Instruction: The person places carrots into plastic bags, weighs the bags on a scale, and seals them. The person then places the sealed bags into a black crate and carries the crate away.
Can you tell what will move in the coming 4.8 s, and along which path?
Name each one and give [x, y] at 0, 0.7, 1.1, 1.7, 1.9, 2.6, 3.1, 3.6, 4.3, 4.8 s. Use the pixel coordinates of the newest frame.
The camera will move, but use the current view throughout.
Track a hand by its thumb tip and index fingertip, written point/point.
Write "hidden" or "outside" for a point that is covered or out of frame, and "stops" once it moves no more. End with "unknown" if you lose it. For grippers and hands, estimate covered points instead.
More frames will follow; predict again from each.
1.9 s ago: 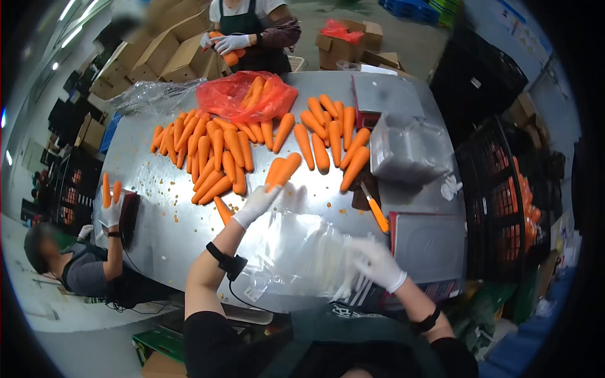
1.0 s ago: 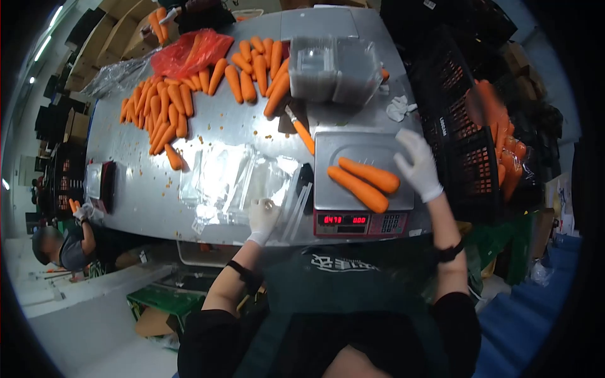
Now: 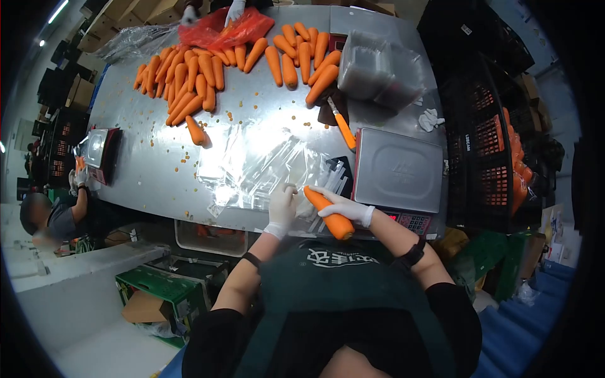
pair of orange carrots: [330, 214] [327, 197] [272, 138] [277, 109] [298, 136] [407, 155] [407, 155] [407, 155] [389, 183] [388, 183]
clear plastic bag: [295, 175] [296, 168] [269, 151] [270, 104] [299, 124] [416, 164] [417, 168] [401, 169] [401, 182] [403, 183]
left hand: [295, 194]/[294, 192] [288, 196]/[294, 168] [263, 156]/[270, 128] [241, 86]/[277, 65] [273, 72]/[308, 46] [375, 198]/[371, 189] [380, 217]/[385, 225] [356, 217]/[360, 226] [359, 184]/[359, 193] [385, 203]/[388, 172]
right hand: [320, 215]/[311, 190] [328, 177]/[311, 176] [286, 126]/[274, 131] [303, 142]/[309, 117] [319, 143]/[319, 133] [432, 200]/[429, 199] [385, 225]/[387, 221] [394, 279]/[392, 273] [423, 195]/[435, 190] [410, 180]/[413, 158]

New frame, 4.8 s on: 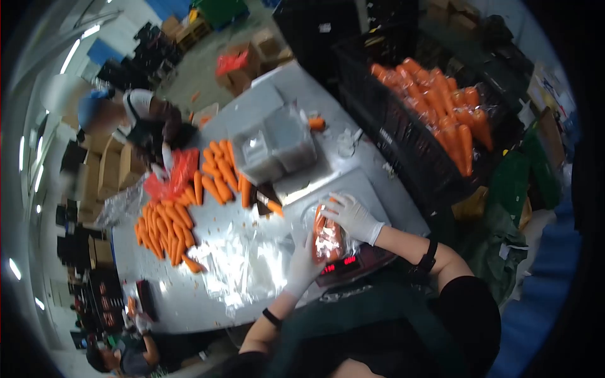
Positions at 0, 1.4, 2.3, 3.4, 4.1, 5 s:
pair of orange carrots: [180, 215] [180, 215] [171, 217] [320, 230] [311, 235] [285, 280]
left hand: [326, 256]/[312, 231] [323, 256]/[320, 240] [182, 217]/[168, 221] [307, 240]/[306, 214] [278, 279]/[276, 278] [260, 285]/[252, 271]
right hand: [330, 227]/[319, 210] [319, 234]/[308, 215] [305, 235]/[302, 209] [331, 223]/[329, 208] [315, 219]/[306, 203] [277, 265]/[271, 264]

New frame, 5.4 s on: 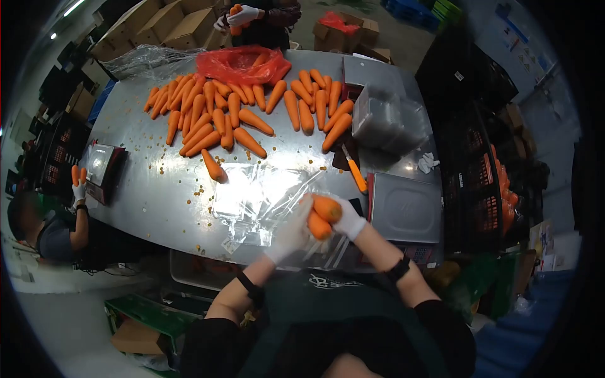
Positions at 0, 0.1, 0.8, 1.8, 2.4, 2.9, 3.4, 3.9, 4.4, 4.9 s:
pair of orange carrots: [322, 215] [312, 204] [297, 167] [376, 141] [420, 202] stops
clear plastic bag: [302, 210] [303, 211] [295, 174] [376, 128] [416, 209] [412, 214] [413, 215] [417, 218] [420, 219] [412, 218]
left hand: [304, 225]/[308, 199] [298, 214]/[298, 187] [283, 158]/[293, 143] [352, 84]/[364, 65] [399, 257]/[400, 231] [289, 201]/[296, 196] [283, 208]/[291, 204] [374, 261]/[371, 248] [397, 261]/[406, 266] [384, 261]/[385, 261]
right hand: [330, 196]/[314, 195] [326, 186]/[310, 187] [330, 207]/[326, 191] [417, 115]/[414, 112] [428, 246]/[426, 234] [422, 255]/[425, 238] [421, 260]/[423, 252] [426, 271]/[427, 266] [406, 267]/[410, 263] [413, 309]/[412, 308]

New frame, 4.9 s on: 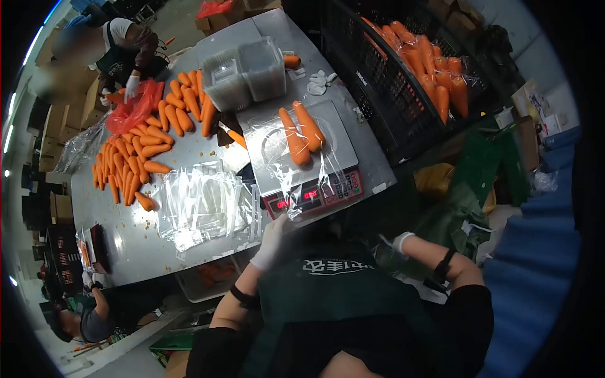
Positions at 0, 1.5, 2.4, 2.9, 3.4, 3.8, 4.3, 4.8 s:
pair of orange carrots: [302, 133] [304, 156] hidden hidden hidden hidden hidden hidden
pair of orange carrots: [154, 146] [154, 146] [154, 146] [154, 146] [156, 143] [149, 145] [196, 162] [242, 215]
left hand: [284, 215]/[294, 213] [298, 165]/[303, 146] [297, 178]/[290, 156] [182, 189]/[182, 183] [161, 147]/[157, 136] [159, 146]/[150, 138] [179, 157]/[187, 133] [221, 199]/[232, 196]
right hand: [383, 246]/[383, 244] [316, 164]/[311, 141] [381, 71]/[367, 56] [267, 163]/[259, 144] [264, 164]/[257, 143] [265, 163]/[259, 143] [208, 163]/[210, 143] [236, 224]/[235, 207]

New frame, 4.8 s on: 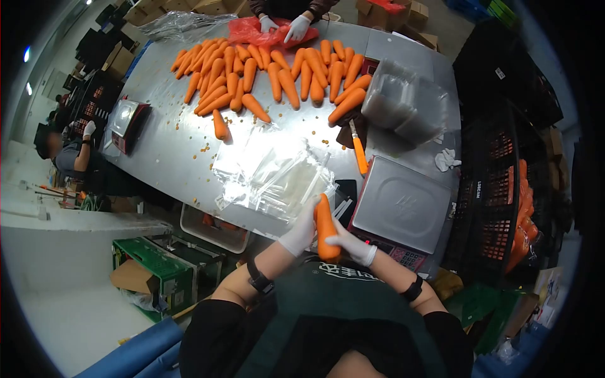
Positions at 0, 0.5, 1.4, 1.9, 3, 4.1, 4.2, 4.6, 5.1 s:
pair of orange carrots: [326, 228] [316, 226] [325, 233] [336, 232] [314, 203] [413, 183] stops
clear plastic bag: hidden [305, 181] [292, 189] [301, 189] [293, 184] [408, 200] [410, 201] [410, 202] [403, 202]
left hand: [317, 198]/[323, 200] [299, 211]/[300, 201] [280, 210]/[283, 209] [295, 168]/[297, 166] [289, 213]/[299, 181] [374, 225]/[375, 215] [375, 241]/[376, 244] [367, 245]/[371, 251] [342, 219]/[352, 211]
right hand: [325, 240]/[323, 214] [324, 213]/[303, 217] [333, 221]/[306, 223] [349, 223]/[322, 224] [321, 191]/[299, 184] [400, 263]/[406, 249] [379, 277]/[387, 258] [376, 249]/[380, 247] [395, 288]/[397, 281]

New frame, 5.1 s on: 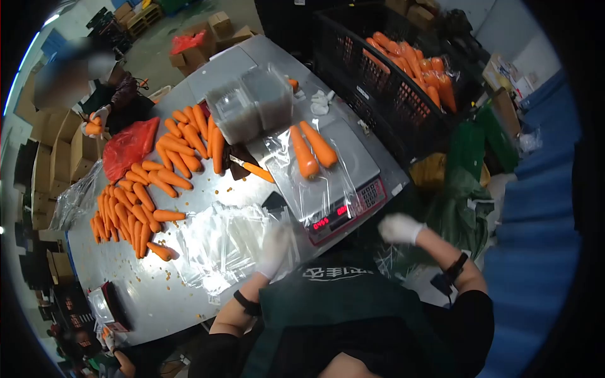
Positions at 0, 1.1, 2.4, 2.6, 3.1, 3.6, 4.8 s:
pair of orange carrots: [312, 149] [308, 179] [304, 181] [305, 181] [307, 183] [307, 181] [444, 83]
clear plastic bag: [314, 168] [303, 178] [308, 174] [307, 173] [308, 176] [312, 174] [467, 77]
left hand: [288, 227]/[288, 214] [303, 208]/[295, 183] [315, 204]/[307, 173] [313, 203]/[303, 173] [319, 204]/[291, 174] [311, 199]/[294, 172] [457, 122]/[459, 109]
right hand: [382, 223]/[377, 217] [312, 196]/[307, 177] [323, 156]/[319, 152] [322, 153]/[319, 147] [321, 164]/[317, 151] [320, 180]/[309, 158] [483, 87]/[477, 82]

